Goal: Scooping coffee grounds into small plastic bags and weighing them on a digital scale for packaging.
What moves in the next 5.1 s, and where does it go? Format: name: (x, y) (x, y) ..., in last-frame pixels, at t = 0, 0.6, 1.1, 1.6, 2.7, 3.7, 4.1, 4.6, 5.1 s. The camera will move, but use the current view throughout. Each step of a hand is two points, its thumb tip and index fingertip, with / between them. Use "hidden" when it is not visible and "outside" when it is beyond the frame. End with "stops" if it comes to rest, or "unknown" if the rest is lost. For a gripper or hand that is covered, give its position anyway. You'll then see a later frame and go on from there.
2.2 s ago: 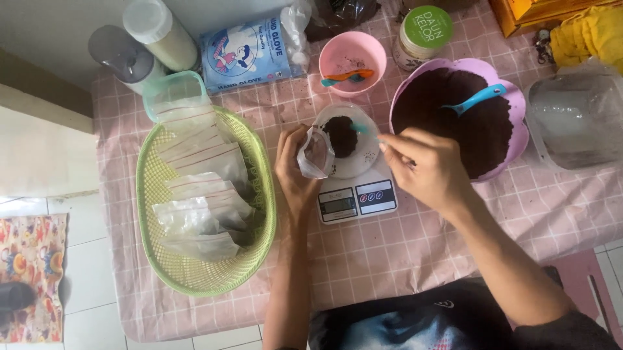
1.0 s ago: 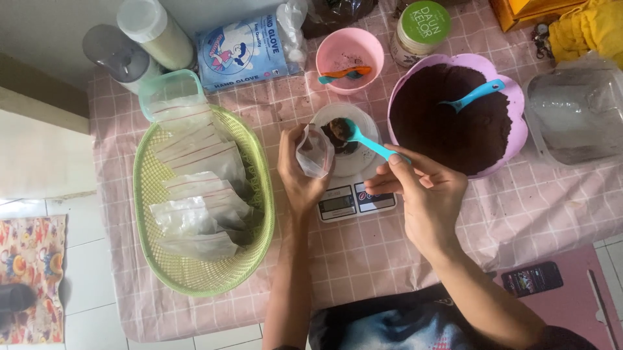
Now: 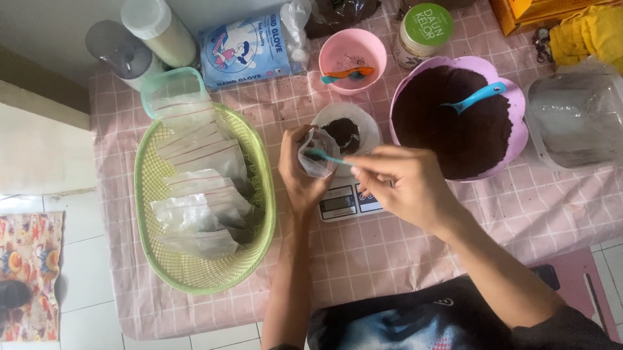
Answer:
small teal plastic spoon: (332, 159) (325, 143) (314, 130) (348, 117) (366, 138) (362, 148) (358, 158) (319, 157) (352, 120)
small clear zip bag: (317, 153) (311, 155) (305, 150) (314, 144) (321, 150) (315, 151) stops
left hand: (337, 152)/(312, 126) (335, 150)/(308, 127) (326, 145)/(293, 121) (318, 138)/(303, 120) (323, 141)/(311, 126) (322, 146)/(310, 129) (331, 150)/(309, 129) (334, 152)/(307, 132) (315, 140)/(301, 127)
right hand: (357, 164)/(344, 156) (338, 135)/(337, 137) (313, 122)/(312, 125) (360, 121)/(355, 117) (377, 147)/(371, 145) (379, 161)/(377, 150) (381, 170)/(378, 160) (335, 161)/(324, 159) (366, 130)/(362, 126)

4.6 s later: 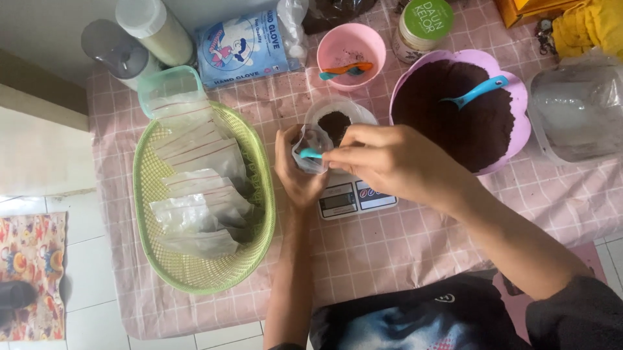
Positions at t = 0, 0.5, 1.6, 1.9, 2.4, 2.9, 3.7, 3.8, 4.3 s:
small teal plastic spoon: (317, 155) (351, 116) (355, 140) (352, 119) (352, 141) (363, 132) (356, 145) (353, 146) (344, 145)
left hand: (333, 149)/(306, 129) (314, 137)/(300, 124) (322, 136)/(318, 127) (324, 135)/(317, 125) (321, 136)/(315, 127) (323, 134)/(314, 125) (323, 134)/(315, 125) (325, 134)/(311, 117) (324, 141)/(313, 120)
right hand: (334, 158)/(322, 157) (365, 126)/(362, 122) (372, 144)/(367, 143) (368, 130)/(361, 128) (372, 147)/(362, 148) (384, 149)/(374, 144) (368, 158)/(361, 158) (367, 160)/(362, 153) (357, 158)/(357, 150)

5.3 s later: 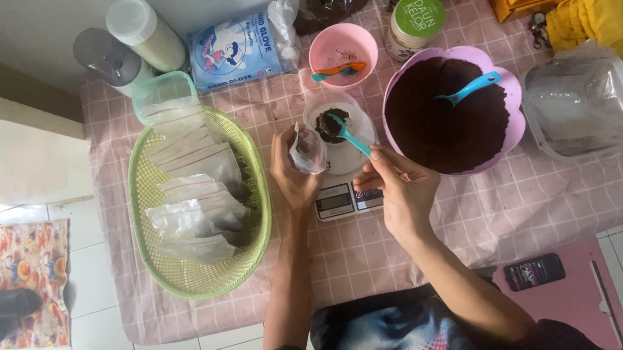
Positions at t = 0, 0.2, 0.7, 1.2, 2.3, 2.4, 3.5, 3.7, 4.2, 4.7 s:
small teal plastic spoon: (354, 141) (354, 146) (318, 152) (310, 137) (357, 95) (357, 96) (342, 114) (339, 121) (336, 137) (340, 137)
small clear zip bag: (308, 150) (309, 149) (305, 152) (299, 154) (283, 157) (283, 158) (293, 142) (296, 143) (304, 146) (309, 149)
clear plastic weighing cup: (332, 119) (332, 119) (332, 119) (332, 119) (336, 110) (335, 110) (331, 119) (330, 132) stops
left hand: (316, 144)/(300, 127) (316, 146)/(298, 127) (325, 152)/(299, 130) (316, 145)/(294, 129) (282, 149)/(271, 129) (282, 152)/(271, 130) (299, 141)/(286, 119) (307, 139)/(292, 121) (308, 141)/(298, 120) (314, 145)/(306, 119)
right hand: (372, 153)/(372, 144) (375, 159)/(376, 148) (325, 151)/(318, 145) (318, 124)/(320, 134) (361, 89)/(367, 97) (361, 87)/(368, 94) (345, 97)/(354, 106) (342, 104)/(349, 111) (345, 135)/(343, 133) (357, 141)/(355, 139)

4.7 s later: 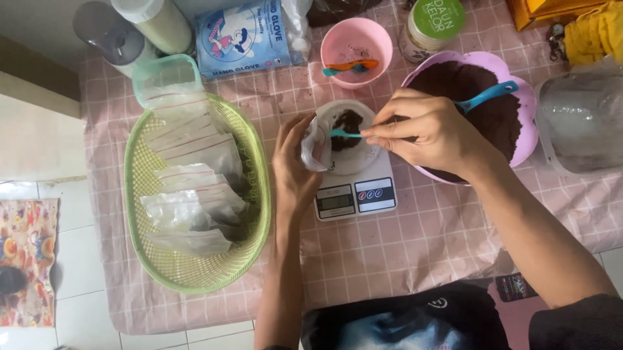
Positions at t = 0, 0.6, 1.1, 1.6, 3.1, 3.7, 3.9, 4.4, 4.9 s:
small teal plastic spoon: (349, 134) (350, 137) (349, 120) (347, 108) (351, 150) (352, 150) (356, 148) (354, 157) (341, 157)
small clear zip bag: (315, 145) (309, 145) (300, 147) (302, 148) (304, 148) (303, 145) (306, 146) (303, 151) (310, 154)
left hand: (321, 141)/(315, 113) (315, 140)/(310, 113) (312, 136)/(305, 113) (311, 135)/(305, 113) (308, 133)/(305, 113) (318, 135)/(307, 122) (326, 140)/(307, 121) (338, 150)/(296, 117) (341, 157)/(296, 119)
right hand: (367, 140)/(365, 137) (374, 147)/(371, 145) (377, 119)/(380, 121) (380, 115)/(378, 114) (366, 164)/(358, 161) (368, 166)/(367, 155) (375, 167)/(374, 155) (378, 175)/(375, 164) (371, 157)/(362, 165)

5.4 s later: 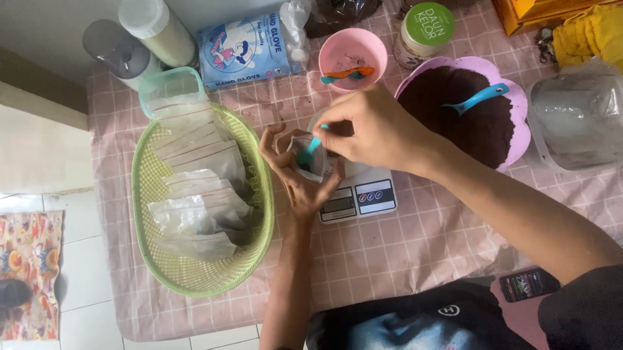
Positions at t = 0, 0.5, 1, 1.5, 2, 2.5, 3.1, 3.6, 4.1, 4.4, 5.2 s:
small teal plastic spoon: (312, 146) (316, 144) (357, 108) (341, 119) (346, 139) (348, 122) (350, 142) (355, 143) (343, 157) (338, 150) (344, 159)
left hand: (343, 152)/(299, 156) (334, 150)/(300, 158) (323, 145)/(292, 123) (317, 138)/(313, 126) (316, 138)/(315, 123) (317, 137)/(316, 123) (316, 139)/(314, 124) (319, 142)/(316, 128) (319, 141)/(314, 128) (315, 139)/(314, 130) (330, 150)/(298, 134)
right hand: (315, 128)/(320, 140) (319, 128)/(323, 140) (369, 91)/(366, 88) (361, 123)/(355, 119) (368, 137)/(363, 140) (373, 134)/(373, 136) (372, 159)/(361, 154) (366, 159)/(363, 156) (360, 173)/(357, 164) (356, 165)/(355, 159) (369, 170)/(368, 164)

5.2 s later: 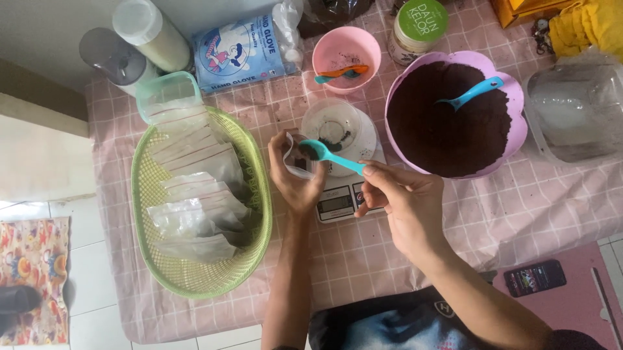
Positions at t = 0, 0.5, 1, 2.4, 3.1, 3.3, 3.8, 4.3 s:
small teal plastic spoon: (337, 159) (308, 159) (357, 107) (342, 137) (349, 153) (340, 154) (354, 145) (334, 165)
left hand: (324, 150)/(292, 135) (329, 155)/(294, 134) (315, 144)/(293, 131) (309, 140)/(308, 129) (311, 140)/(309, 130) (310, 138)/(308, 129) (309, 140)/(304, 129) (312, 146)/(303, 133)
right hand: (362, 170)/(361, 163) (328, 162)/(318, 162) (374, 98)/(375, 99) (372, 142)/(364, 143) (366, 160)/(360, 158) (358, 167)/(352, 163) (371, 157)/(371, 152) (361, 165)/(359, 161)

